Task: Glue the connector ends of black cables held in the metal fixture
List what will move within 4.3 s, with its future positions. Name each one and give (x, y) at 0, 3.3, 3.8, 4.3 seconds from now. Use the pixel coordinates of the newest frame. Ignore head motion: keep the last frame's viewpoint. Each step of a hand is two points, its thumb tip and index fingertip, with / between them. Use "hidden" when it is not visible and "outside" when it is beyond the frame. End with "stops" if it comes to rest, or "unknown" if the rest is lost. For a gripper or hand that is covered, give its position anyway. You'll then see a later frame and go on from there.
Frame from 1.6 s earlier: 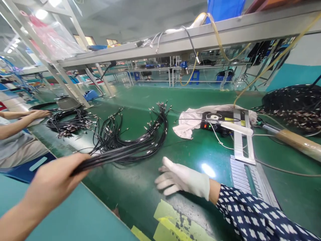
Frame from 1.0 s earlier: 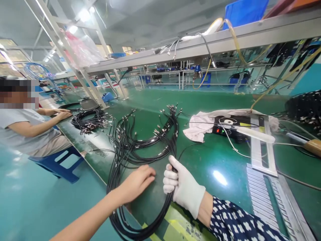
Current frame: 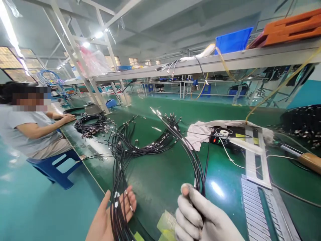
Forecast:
bundle of black cables: (121, 221) (189, 198) (177, 209) (169, 211)
left hand: (118, 190)/(131, 186) (255, 200)/(247, 182) unknown
right hand: (189, 185)/(183, 190) outside outside outside

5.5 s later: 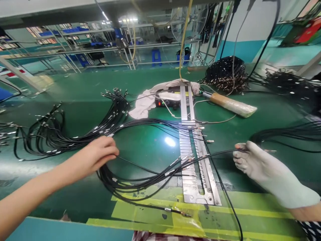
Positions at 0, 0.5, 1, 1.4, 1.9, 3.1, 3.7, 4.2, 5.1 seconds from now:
bundle of black cables: (107, 174) (107, 165) (110, 161) (112, 165) (126, 124) (124, 130) (124, 129) (128, 127) (148, 146)
left hand: (115, 155)/(117, 158) (91, 150)/(91, 149) (136, 188)/(143, 181) (152, 190)/(150, 194) (173, 130)/(171, 121) (155, 138)/(154, 137) (154, 139)/(155, 137) (165, 139)/(163, 139) (153, 128)/(150, 131)
right hand: (243, 144)/(236, 148) (252, 150)/(239, 153) (253, 150)/(250, 153) (247, 167)/(233, 163) (216, 138)/(210, 136) (202, 161)/(196, 157) (202, 157)/(198, 158) (200, 157)/(196, 158) (211, 136)/(205, 141)

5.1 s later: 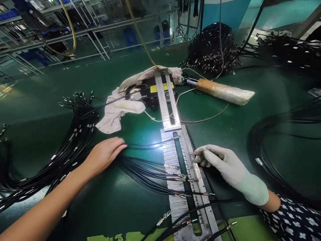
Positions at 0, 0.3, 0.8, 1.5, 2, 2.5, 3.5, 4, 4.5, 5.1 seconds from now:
bundle of black cables: (128, 167) (90, 167) stops
single black cable with connector: (128, 145) (123, 157) (151, 167) (136, 160) (131, 149) (129, 144) (125, 150) stops
single black cable with connector: hidden hidden hidden hidden hidden hidden hidden hidden (157, 182) (128, 163)
left hand: (127, 147)/(125, 149) (120, 161)/(116, 162) (150, 165)/(152, 167) (136, 159)/(137, 157) (159, 146)/(163, 145) (160, 140)/(165, 138) (154, 153)/(165, 149) (166, 150)/(175, 145) (161, 188)/(166, 188) (127, 166)/(128, 162)
right hand: (201, 151)/(194, 155) (199, 155)/(192, 159) (201, 154)/(194, 158) (192, 141)/(186, 143) (191, 141)/(186, 143) (191, 139)/(186, 141) (198, 152)/(192, 136) (194, 152)/(186, 142) stops

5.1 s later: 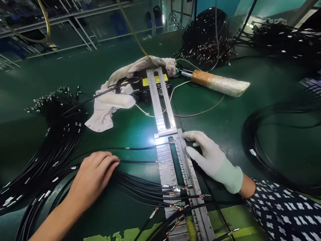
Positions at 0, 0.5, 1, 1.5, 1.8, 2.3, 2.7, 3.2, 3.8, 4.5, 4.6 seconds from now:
single black cable with connector: (123, 161) (123, 158) (128, 154) (127, 156) (121, 158) stops
single black cable with connector: hidden hidden hidden hidden (156, 186) (155, 154) (156, 151) (157, 152) (151, 156) stops
single black cable with connector: hidden hidden hidden hidden hidden hidden hidden hidden hidden (153, 169) (143, 166)
left hand: (122, 165)/(123, 160) (151, 155)/(157, 152) (157, 149)/(167, 147) (151, 155)/(163, 148) (154, 185)/(156, 183) (148, 158)/(157, 154) (146, 155)/(160, 151) (146, 162)/(159, 152) (157, 180)/(162, 177) (148, 169)/(150, 170) (141, 168)/(143, 167)
right hand: (190, 147)/(182, 138) (190, 147)/(183, 137) (189, 147)/(183, 138) (189, 149)/(178, 144) (193, 153)/(184, 146) (192, 152)/(184, 146) (192, 152)/(184, 145) (192, 151)/(184, 145) (193, 154)/(186, 150) stops

